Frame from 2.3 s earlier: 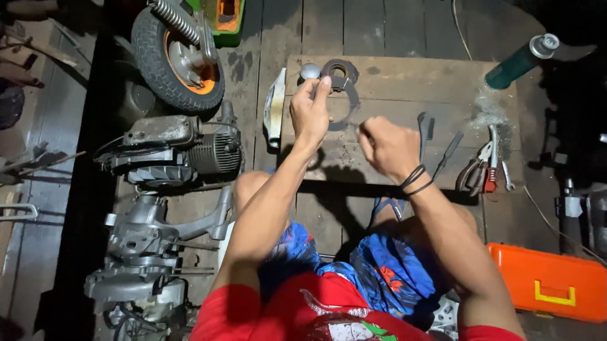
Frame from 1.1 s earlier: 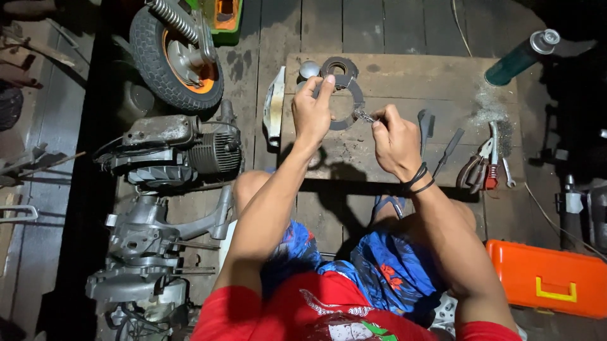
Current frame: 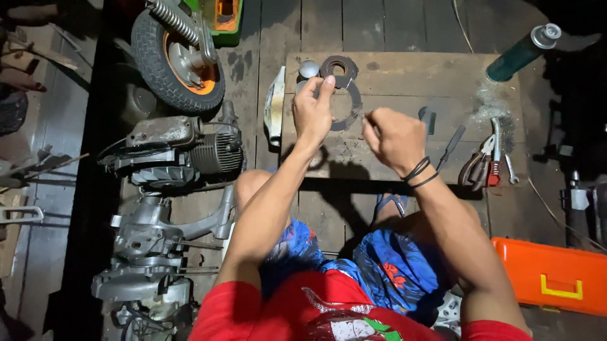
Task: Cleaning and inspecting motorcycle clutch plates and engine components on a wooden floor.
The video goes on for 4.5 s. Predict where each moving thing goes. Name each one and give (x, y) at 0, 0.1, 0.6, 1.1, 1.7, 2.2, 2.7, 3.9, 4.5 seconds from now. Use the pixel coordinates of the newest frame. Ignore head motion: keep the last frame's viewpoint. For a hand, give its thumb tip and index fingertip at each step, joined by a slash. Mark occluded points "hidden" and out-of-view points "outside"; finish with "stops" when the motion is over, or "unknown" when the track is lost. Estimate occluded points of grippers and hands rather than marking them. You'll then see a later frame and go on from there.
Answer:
small wire brush: (364, 117) (360, 125) (359, 124) (357, 126) (365, 116) (363, 114) (362, 119) (366, 113) (363, 129)
right hand: (366, 119)/(372, 125) (358, 127)/(365, 132) (357, 129)/(367, 135) (354, 129)/(364, 136) (369, 120)/(376, 128) (369, 118)/(374, 124) (363, 122)/(372, 129) (373, 116)/(380, 120) (366, 133)/(372, 135)

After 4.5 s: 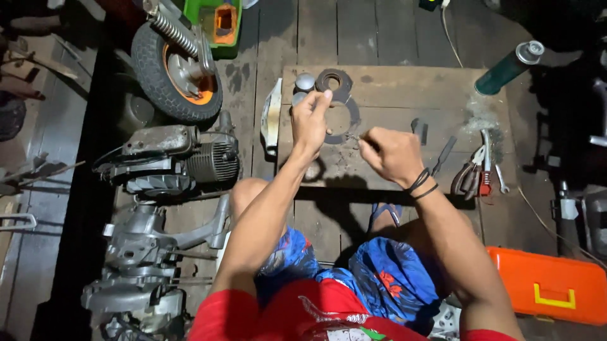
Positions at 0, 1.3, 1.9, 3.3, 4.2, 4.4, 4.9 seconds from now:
small wire brush: (358, 138) (359, 133) (364, 123) (362, 127) (355, 136) (353, 139) (360, 134)
right hand: (362, 142)/(368, 145) (364, 135)/(367, 139) (369, 124)/(377, 130) (364, 131)/(373, 139) (355, 139)/(365, 146) (353, 141)/(362, 149) (361, 136)/(370, 143)

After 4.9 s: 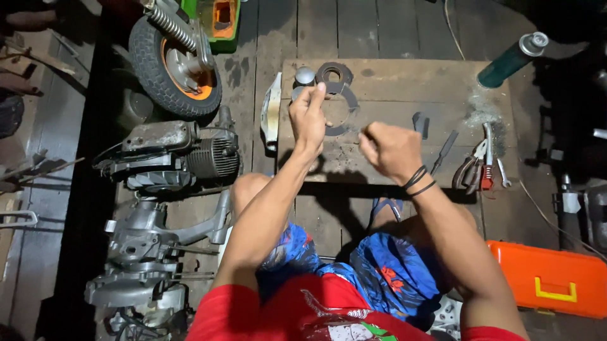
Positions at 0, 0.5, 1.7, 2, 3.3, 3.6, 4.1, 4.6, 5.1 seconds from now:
dark clutch plate ring: (333, 109) (337, 111) (354, 114) (353, 106) (338, 114) stops
small wire brush: (360, 132) (368, 126) hidden hidden (421, 151) stops
black-handled thin file: hidden hidden (399, 161) (394, 153) (379, 110) (369, 130) (362, 132) stops
left hand: (319, 88)/(326, 99) (324, 90)/(330, 100) (358, 94)/(356, 104) (342, 86)/(346, 93) (333, 93)/(335, 87) (334, 96)/(336, 91) (337, 96)/(340, 91) (341, 97)/(342, 92) (342, 97)/(343, 96)
right hand: (362, 133)/(371, 140) (365, 133)/(377, 138) (427, 146)/(431, 148) (403, 153)/(402, 153) (379, 113)/(368, 110) (372, 126)/(362, 106) (364, 127)/(359, 108) stops

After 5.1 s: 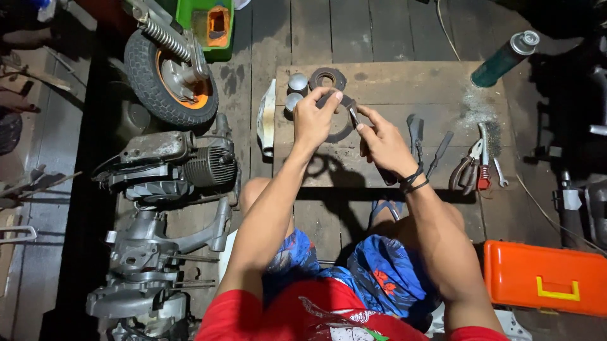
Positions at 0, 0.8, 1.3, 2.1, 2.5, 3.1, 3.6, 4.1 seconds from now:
black-handled thin file: (360, 131) (376, 129) (364, 132) (361, 126) (358, 122) (361, 122) (359, 123) (356, 122)
right hand: (363, 127)/(357, 111) (372, 119)/(365, 105) (363, 117)/(357, 101) (358, 116)/(355, 125) (357, 115)/(356, 127) stops

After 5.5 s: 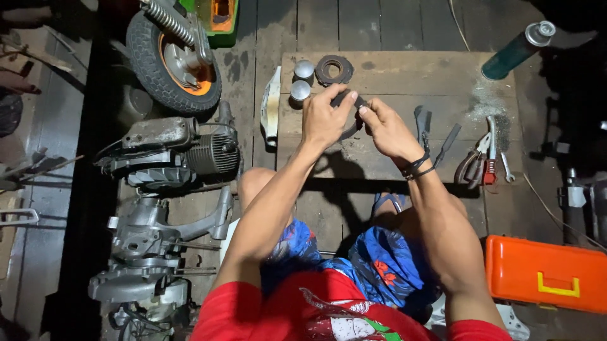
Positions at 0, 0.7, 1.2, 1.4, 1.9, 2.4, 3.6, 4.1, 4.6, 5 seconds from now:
right hand: (362, 110)/(363, 122) (362, 108)/(365, 124) (363, 107)/(367, 125) (363, 106)/(368, 127) (363, 113)/(360, 108) (366, 109)/(362, 104) (366, 107)/(362, 108) stops

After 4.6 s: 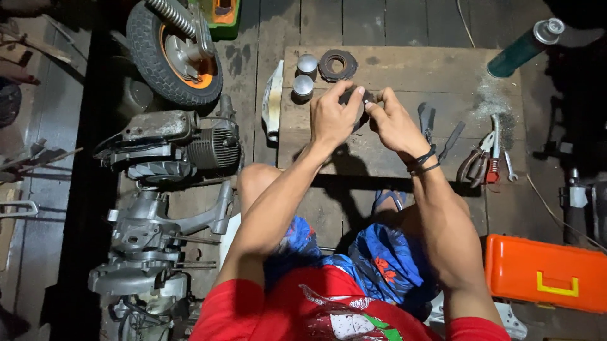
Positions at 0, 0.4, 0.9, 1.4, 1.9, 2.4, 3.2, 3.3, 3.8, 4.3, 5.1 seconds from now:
black-handled thin file: (369, 109) (368, 111) (368, 110) (369, 110) (372, 109) (376, 111) (376, 110) (385, 112) (378, 111) stops
right hand: (370, 106)/(372, 108) (371, 110)/(369, 107) (370, 106)/(368, 107) (372, 109)/(369, 109) (373, 108)/(371, 110) (377, 104)/(374, 108) (380, 105)/(381, 101) (387, 101)/(393, 98) (375, 109)/(379, 108) (374, 108)/(378, 97) (375, 104)/(376, 99)

